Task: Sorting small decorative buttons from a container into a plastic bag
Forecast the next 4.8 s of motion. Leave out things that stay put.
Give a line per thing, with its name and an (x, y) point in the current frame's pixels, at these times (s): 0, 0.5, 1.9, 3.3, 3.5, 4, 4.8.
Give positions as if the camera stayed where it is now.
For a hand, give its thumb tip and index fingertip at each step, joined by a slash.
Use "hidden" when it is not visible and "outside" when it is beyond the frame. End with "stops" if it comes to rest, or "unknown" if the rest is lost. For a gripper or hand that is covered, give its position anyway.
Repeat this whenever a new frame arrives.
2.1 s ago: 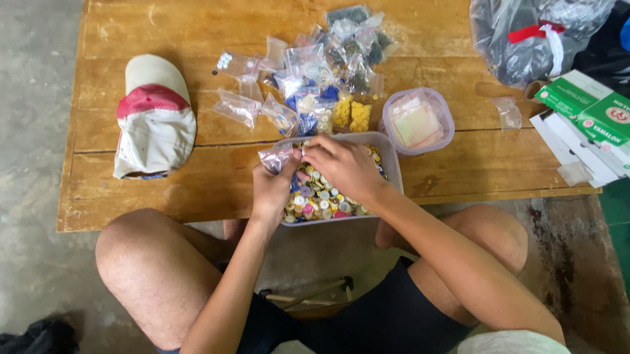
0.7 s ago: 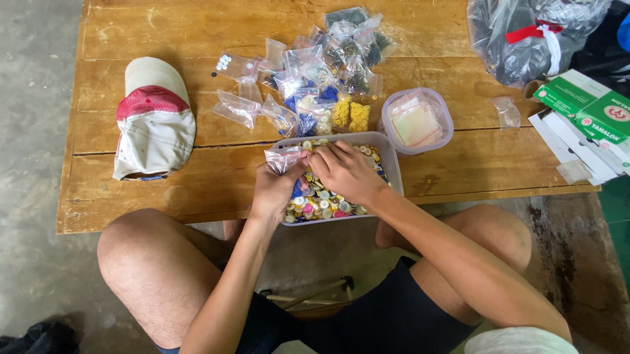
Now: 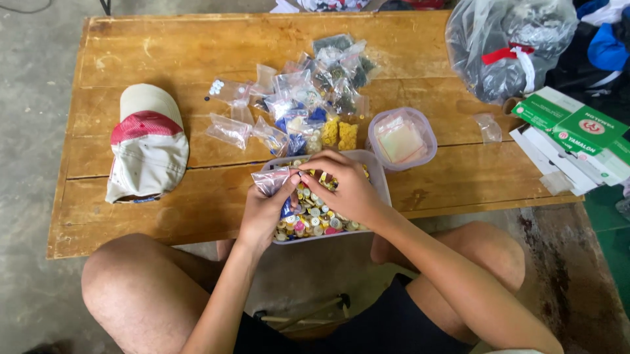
left hand: (298, 177)/(299, 173) (307, 187)/(307, 185) (307, 178)/(309, 187) (269, 170)/(287, 177) (282, 172)/(295, 179) (281, 173)/(294, 184) (284, 183)/(296, 185)
right hand: (304, 174)/(297, 166) (315, 192)/(311, 185) (315, 182)/(313, 174) (345, 183)/(341, 175) (346, 179)/(345, 169) (327, 188)/(319, 174) (325, 182)/(309, 177)

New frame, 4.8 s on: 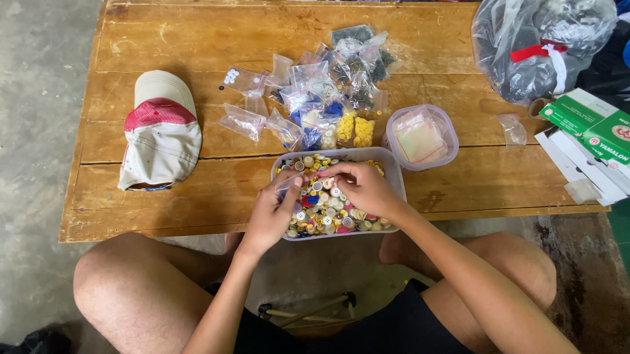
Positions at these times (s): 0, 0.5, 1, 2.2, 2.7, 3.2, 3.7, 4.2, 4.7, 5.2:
small clear zip bag of blue buttons: (289, 186) (288, 193) (299, 196) (294, 188) (288, 185) (296, 187) (298, 186) (301, 194) (303, 195) (318, 206)
small blue button: hidden hidden hidden (318, 184) (315, 179) (314, 182) (318, 172) (303, 186) hidden hidden
left hand: (297, 181)/(310, 183) (304, 186)/(306, 191) (311, 198)/(316, 194) (313, 188)/(316, 180) (308, 182)/(313, 176) (311, 186)/(317, 175) (314, 183)/(303, 168) (323, 184)/(323, 188) (323, 194)/(324, 196) (336, 211)/(341, 208)
right hand: (339, 181)/(322, 175) (330, 188)/(322, 182) (342, 190)/(346, 190) (326, 181)/(322, 181) (326, 177)/(323, 176) (321, 183)/(316, 175) (326, 172)/(317, 167) (312, 187)/(305, 182) (310, 198)/(309, 193) (335, 205)/(337, 205)

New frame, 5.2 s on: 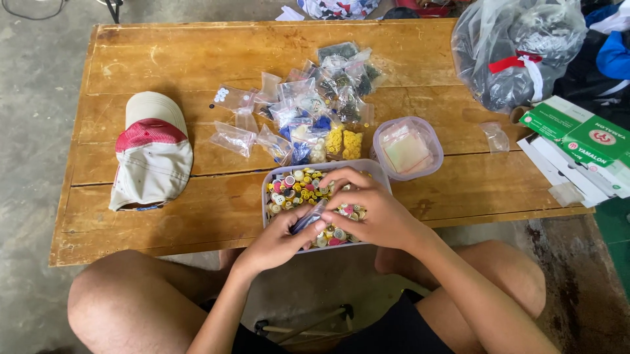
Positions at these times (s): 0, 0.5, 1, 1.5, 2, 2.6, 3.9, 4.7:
small clear zip bag of blue buttons: (308, 218) (288, 200) (303, 191) (296, 184) (282, 196) (303, 201) (290, 193) (298, 208)
small blue button: hidden hidden hidden hidden hidden (323, 194) (317, 177) (303, 199)
left hand: (326, 223)/(331, 219) (301, 199)/(293, 196) (313, 173)/(320, 195) (304, 174)/(321, 192) (287, 193)/(298, 194) (309, 199)/(317, 190) (313, 186)/(314, 184) (316, 205)/(320, 201)
right hand: (324, 218)/(326, 217) (338, 208)/(347, 197) (331, 189)/(334, 184) (330, 194)/(328, 183) (328, 202)/(329, 183) (333, 195)/(327, 191) (325, 183)/(321, 176) (312, 199)/(307, 196)

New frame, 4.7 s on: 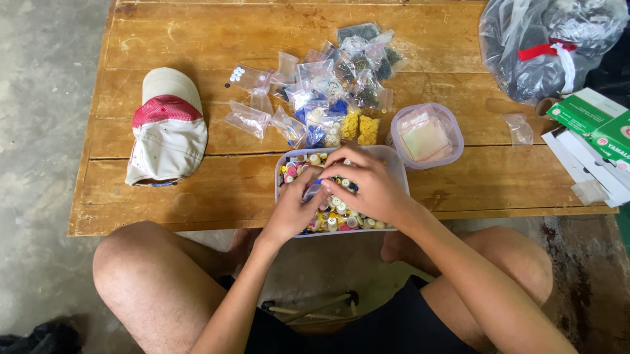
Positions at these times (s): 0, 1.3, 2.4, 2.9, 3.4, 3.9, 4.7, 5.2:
small blue button: hidden hidden hidden hidden hidden (336, 179) (326, 170) (319, 184)
left hand: (330, 189)/(334, 185) (332, 188)/(337, 188) (322, 193)/(328, 181) (329, 188)/(326, 188) (308, 185)/(320, 173) (320, 185)/(324, 174) (334, 186)/(333, 170) (336, 192)/(329, 169)
right hand: (327, 183)/(322, 179) (336, 173)/(325, 171) (343, 187)/(342, 182) (334, 186)/(328, 186) (347, 192)/(343, 186) (343, 179)/(343, 180) (333, 171)/(330, 172) (334, 180)/(317, 177)

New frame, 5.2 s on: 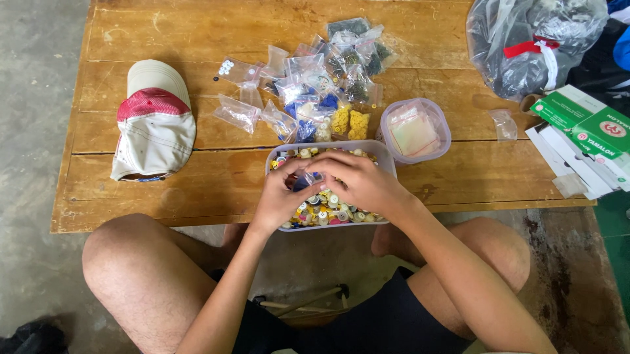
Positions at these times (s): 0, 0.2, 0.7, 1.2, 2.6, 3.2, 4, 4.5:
small clear zip bag of blue buttons: (302, 180) (300, 178) (298, 157) (279, 157) (296, 170) stops
small blue button: hidden hidden hidden hidden hidden (319, 169) (317, 172) (329, 179)
left hand: (328, 185)/(320, 162) (323, 183)/(313, 160) (311, 168)/(313, 160) (294, 163)/(291, 159) (318, 177)/(308, 185) (315, 174)/(316, 172) stops
right hand: (325, 173)/(308, 169) (318, 175)/(311, 169) (327, 141)/(323, 131) (337, 187)/(331, 188) (324, 179)/(319, 168) (327, 175)/(319, 165) stops

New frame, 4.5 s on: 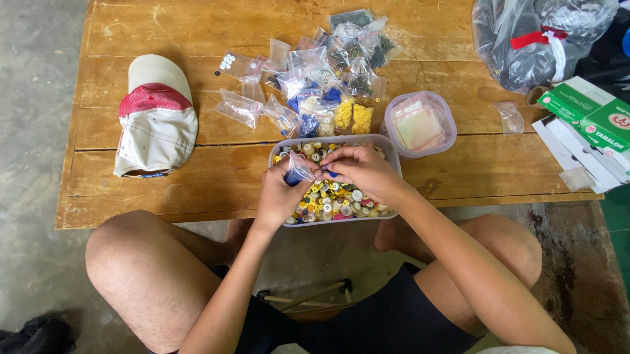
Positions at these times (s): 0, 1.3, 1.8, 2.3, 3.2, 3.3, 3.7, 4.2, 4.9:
small clear zip bag of blue buttons: (299, 169) (300, 174) (301, 174) (305, 174) (303, 174) (304, 173) (299, 174) (282, 158) (269, 165)
small blue button: (332, 174) (322, 169) (322, 169) (325, 150) (310, 169) hidden hidden hidden hidden
left hand: (320, 173)/(318, 167) (319, 176)/(319, 169) (312, 178)/(315, 171) (326, 179)/(313, 164) (325, 176)/(315, 173) (325, 175)/(314, 174) (317, 176)/(310, 161) (297, 158)/(298, 144) (268, 148)/(283, 142)
right hand: (327, 168)/(320, 164) (323, 176)/(314, 164) (318, 175)/(308, 165) (330, 153)/(314, 138) (324, 171)/(294, 149) (324, 170)/(297, 148) (312, 182)/(311, 173) (324, 156)/(318, 150) (335, 175)/(334, 174)

